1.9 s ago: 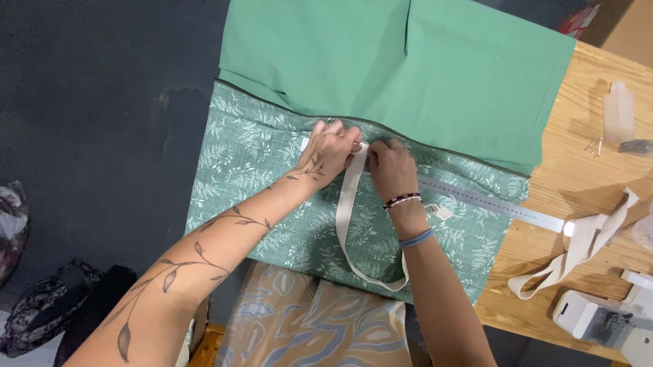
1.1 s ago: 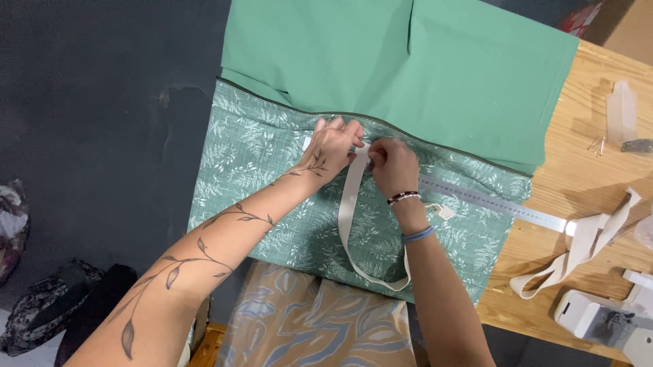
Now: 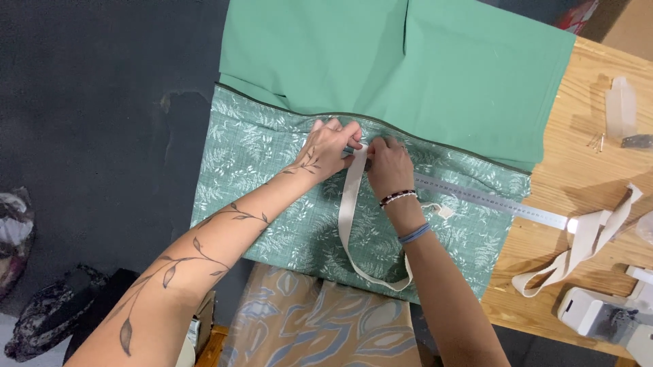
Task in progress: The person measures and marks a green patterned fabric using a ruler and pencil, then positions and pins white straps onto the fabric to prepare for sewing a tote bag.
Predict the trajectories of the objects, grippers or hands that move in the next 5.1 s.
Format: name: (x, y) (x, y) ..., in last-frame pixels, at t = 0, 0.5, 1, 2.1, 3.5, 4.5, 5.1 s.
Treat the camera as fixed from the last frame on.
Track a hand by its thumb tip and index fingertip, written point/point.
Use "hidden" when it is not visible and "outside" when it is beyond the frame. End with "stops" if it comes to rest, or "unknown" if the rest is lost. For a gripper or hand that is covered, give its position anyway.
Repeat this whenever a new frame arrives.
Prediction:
white cotton webbing strap: (359, 271) (359, 270) (359, 271) (361, 273) (364, 273) (382, 280) (382, 280)
left hand: (352, 158)/(354, 143) (353, 153)/(353, 143) (351, 155)/(355, 143) (337, 199)/(341, 190) (367, 206)/(375, 168) (379, 207)/(390, 170) (384, 209)/(389, 171)
right hand: (373, 157)/(374, 156) (372, 154)/(370, 156) (365, 152)/(376, 144) (366, 164)/(362, 148) (379, 203)/(382, 181) (540, 236)/(555, 218) (538, 235)/(552, 216)

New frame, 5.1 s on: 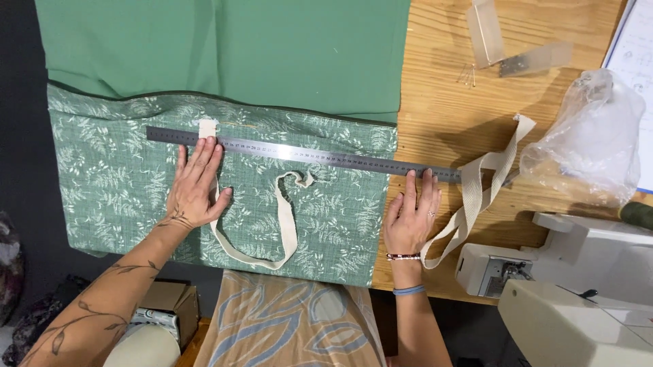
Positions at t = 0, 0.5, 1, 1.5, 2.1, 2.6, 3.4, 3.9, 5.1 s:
white cotton webbing strap: (253, 261) (253, 261) (253, 261) (253, 261) (248, 266) (253, 267) (266, 265) (269, 271) (266, 261)
left hand: (232, 188)/(223, 147) (212, 183)/(194, 144) (181, 180)/(186, 168) (258, 200)/(247, 170) (281, 265)/(285, 244) (295, 248)/(283, 220) (327, 228)/(329, 225) (329, 189)/(333, 189) (320, 150)/(327, 139)
right hand: (402, 194)/(410, 171) (393, 197)/(401, 175) (383, 198)/(394, 177) (336, 186)/(345, 185) (314, 191)/(335, 180) (299, 179)/(314, 178) (329, 187)/(336, 173) (321, 192)/(326, 183) (316, 176)/(321, 160)

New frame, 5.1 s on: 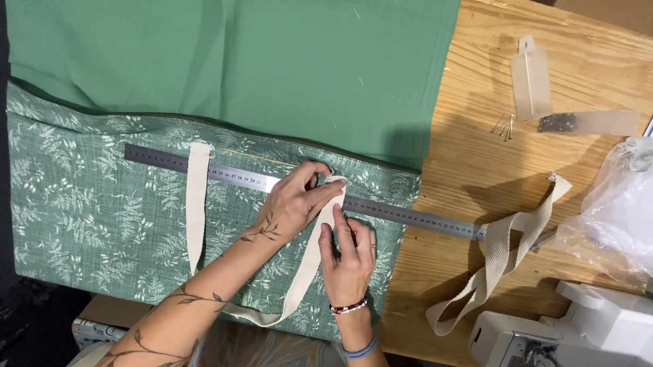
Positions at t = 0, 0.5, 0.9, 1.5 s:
right hand: (326, 225)/(336, 209) (326, 226)/(336, 209) (326, 228)/(337, 208) (347, 164)/(356, 146)

